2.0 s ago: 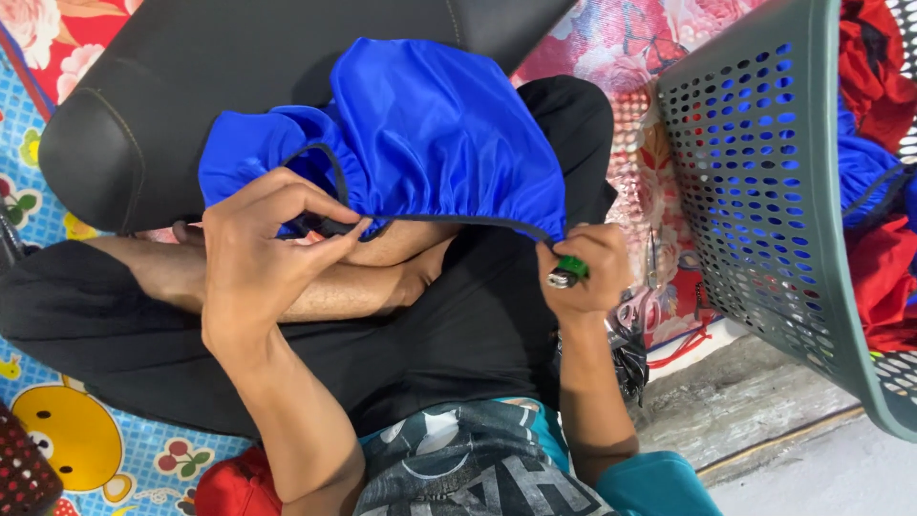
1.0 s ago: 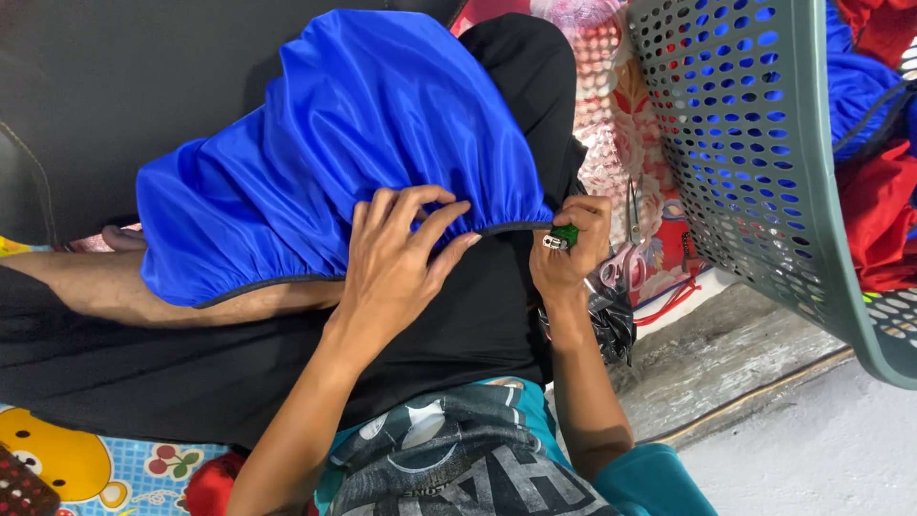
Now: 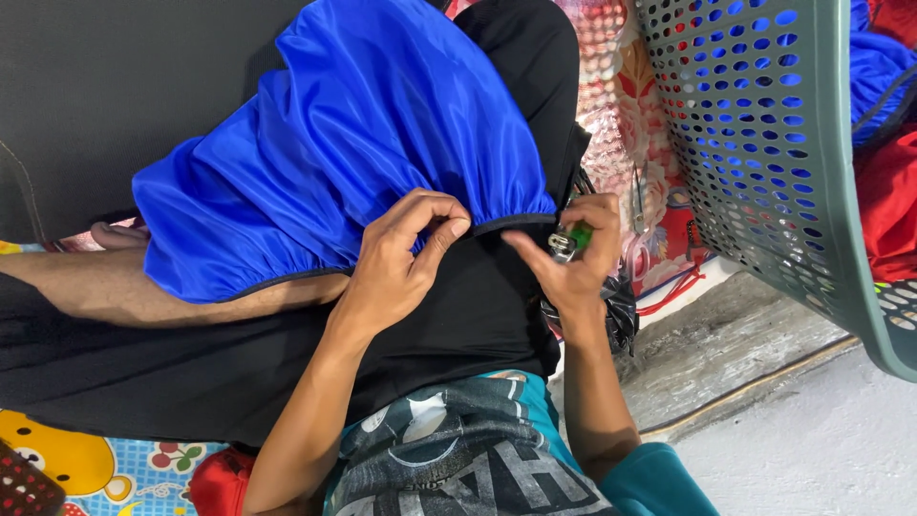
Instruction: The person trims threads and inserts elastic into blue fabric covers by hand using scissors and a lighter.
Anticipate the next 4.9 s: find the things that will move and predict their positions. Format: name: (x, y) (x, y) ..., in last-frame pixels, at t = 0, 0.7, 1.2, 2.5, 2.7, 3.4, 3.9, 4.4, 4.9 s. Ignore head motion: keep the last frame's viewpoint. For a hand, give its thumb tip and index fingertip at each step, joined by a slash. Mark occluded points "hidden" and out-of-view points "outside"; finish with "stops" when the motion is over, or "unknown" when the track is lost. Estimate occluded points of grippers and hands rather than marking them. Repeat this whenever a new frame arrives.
green lighter: (572, 239) (603, 230) stops
pink-handled scissors: (638, 222) (638, 222) (635, 227) (663, 257) (639, 280) (496, 291) (491, 269) stops
left hand: (460, 216)/(469, 218) (458, 224)/(459, 228) (458, 226)/(457, 227) (457, 224)/(455, 225) (458, 219)/(457, 219) (451, 201)/(453, 202) stops
right hand: (512, 228)/(570, 216) (597, 215)/(612, 203) (622, 251)/(642, 251) (627, 304)/(638, 284) (579, 355)/(586, 318) (500, 358)/(503, 348) (489, 329)/(498, 324) (489, 323)/(497, 318) (496, 319)/(500, 317)

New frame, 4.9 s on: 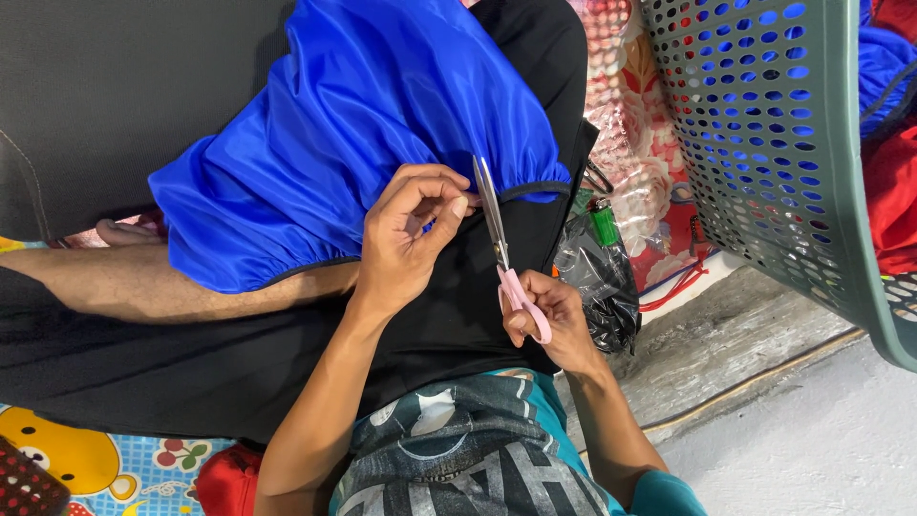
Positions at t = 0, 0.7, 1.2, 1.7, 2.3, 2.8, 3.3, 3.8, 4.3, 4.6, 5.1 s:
pink-handled scissors: (503, 258) (555, 258) (540, 265) (574, 247) (609, 167) stops
left hand: (461, 198)/(462, 199) (225, 303)/(238, 325) (55, 451)/(66, 478) unknown
right hand: (504, 313)/(508, 311) (569, 328)/(539, 318) (553, 334)/(535, 325) (537, 308)/(540, 298) (514, 189)/(540, 197) stops

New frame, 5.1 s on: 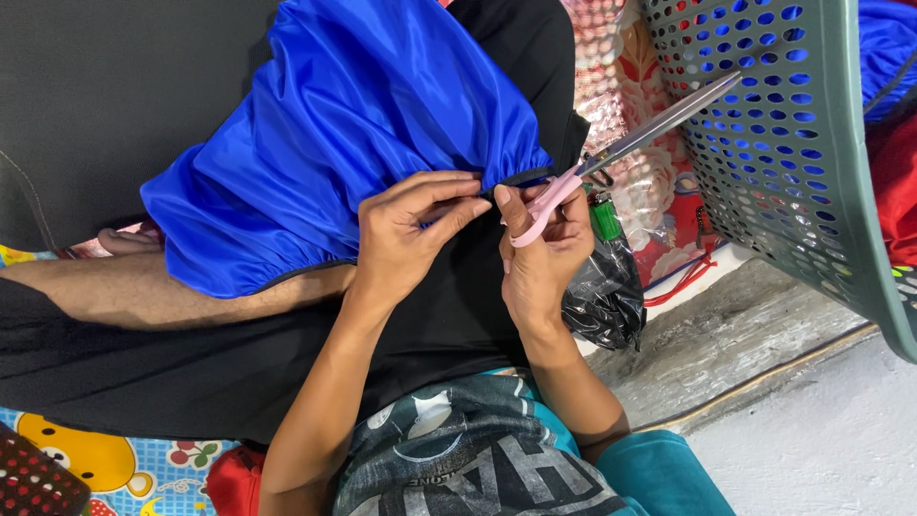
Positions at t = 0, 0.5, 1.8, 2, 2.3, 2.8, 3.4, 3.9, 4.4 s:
pink-handled scissors: (595, 162) (590, 160) (496, 269) (496, 263) (499, 254) (501, 253) (505, 239) (551, 240) (625, 185)
left hand: (478, 200)/(476, 185) (471, 192)/(471, 187) (472, 173)/(477, 166) (472, 173)/(477, 166) (473, 175)/(479, 167) (472, 176)/(479, 168) (482, 181)/(486, 174) (485, 176)/(492, 170) (477, 186)/(487, 184)
right hand: (502, 190)/(531, 195) (498, 190)/(529, 195) (473, 326)/(491, 314) (473, 321)/(490, 308) (474, 314)/(490, 301) (478, 318)/(494, 303) (479, 305)/(495, 293) (511, 304)/(519, 286) (518, 194)/(554, 202)

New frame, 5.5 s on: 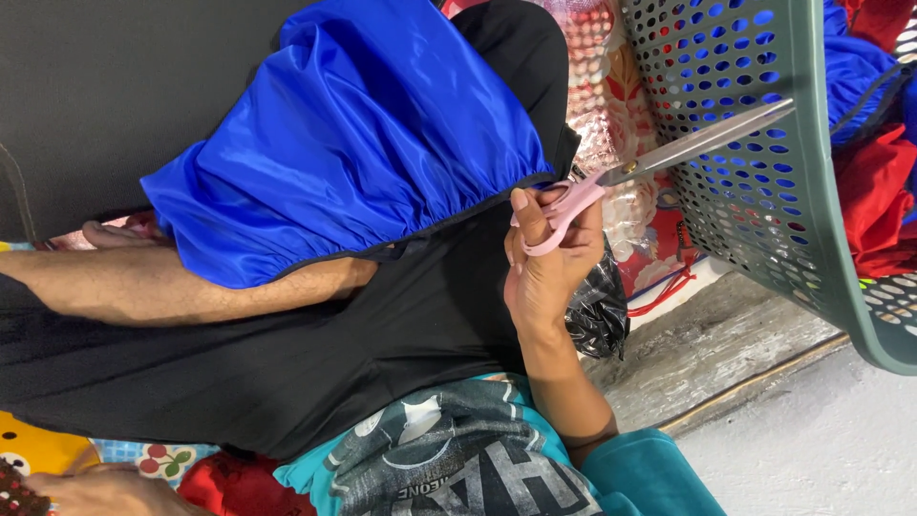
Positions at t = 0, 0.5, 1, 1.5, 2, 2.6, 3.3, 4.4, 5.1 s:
blue fabric cover with black elastic edge: (351, 143) (337, 155) (344, 152) (341, 150) (338, 151) (312, 168) (183, 236) (101, 248) (189, 129)
pink-handled scissors: (623, 172) (607, 221) (598, 208) (597, 201) (628, 207) (610, 143) (552, 146) (755, 113) (399, 28)
left hand: (31, 487)/(87, 454) (341, 274)/(323, 269) (457, 213)/(447, 190) (461, 216)/(444, 214) (421, 214)/(411, 222) (353, 221)/(359, 216) (140, 310)/(155, 340) outside (280, 273)/(179, 170)
right hand: (520, 192)/(546, 198) (492, 225)/(525, 233) (488, 220)/(519, 226) (488, 220)/(517, 224) (516, 202)/(551, 212) (481, 193)/(524, 184) (389, 283)/(436, 239) (527, 93)/(604, 78) (358, 160)/(385, 129)

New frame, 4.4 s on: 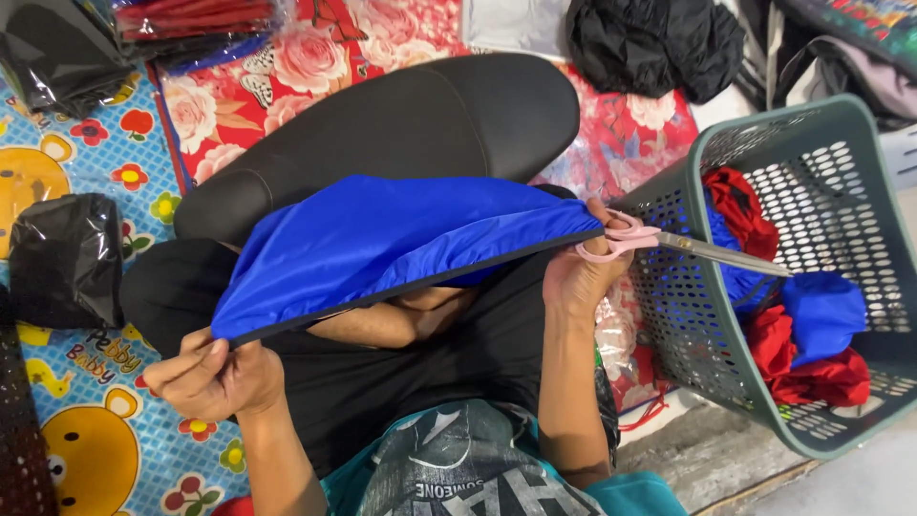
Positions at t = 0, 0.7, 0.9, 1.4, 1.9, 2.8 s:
blue fabric cover with black elastic edge: (394, 247) (408, 214) (418, 210) (414, 216) (411, 210) (400, 239)
pink-handled scissors: (676, 242) (519, 192) (551, 187) (547, 183) (531, 223) (557, 188)
left hand: (248, 345)/(221, 348) (443, 288)/(427, 225) (442, 271)/(438, 236) (380, 210)/(366, 238) (356, 197)/(358, 207) (278, 228)/(289, 237)
right hand: (585, 223)/(617, 224) (484, 245)/(501, 234) (505, 233)/(524, 227) (514, 237)/(527, 231) (481, 236)/(515, 227) (515, 243)/(528, 238)

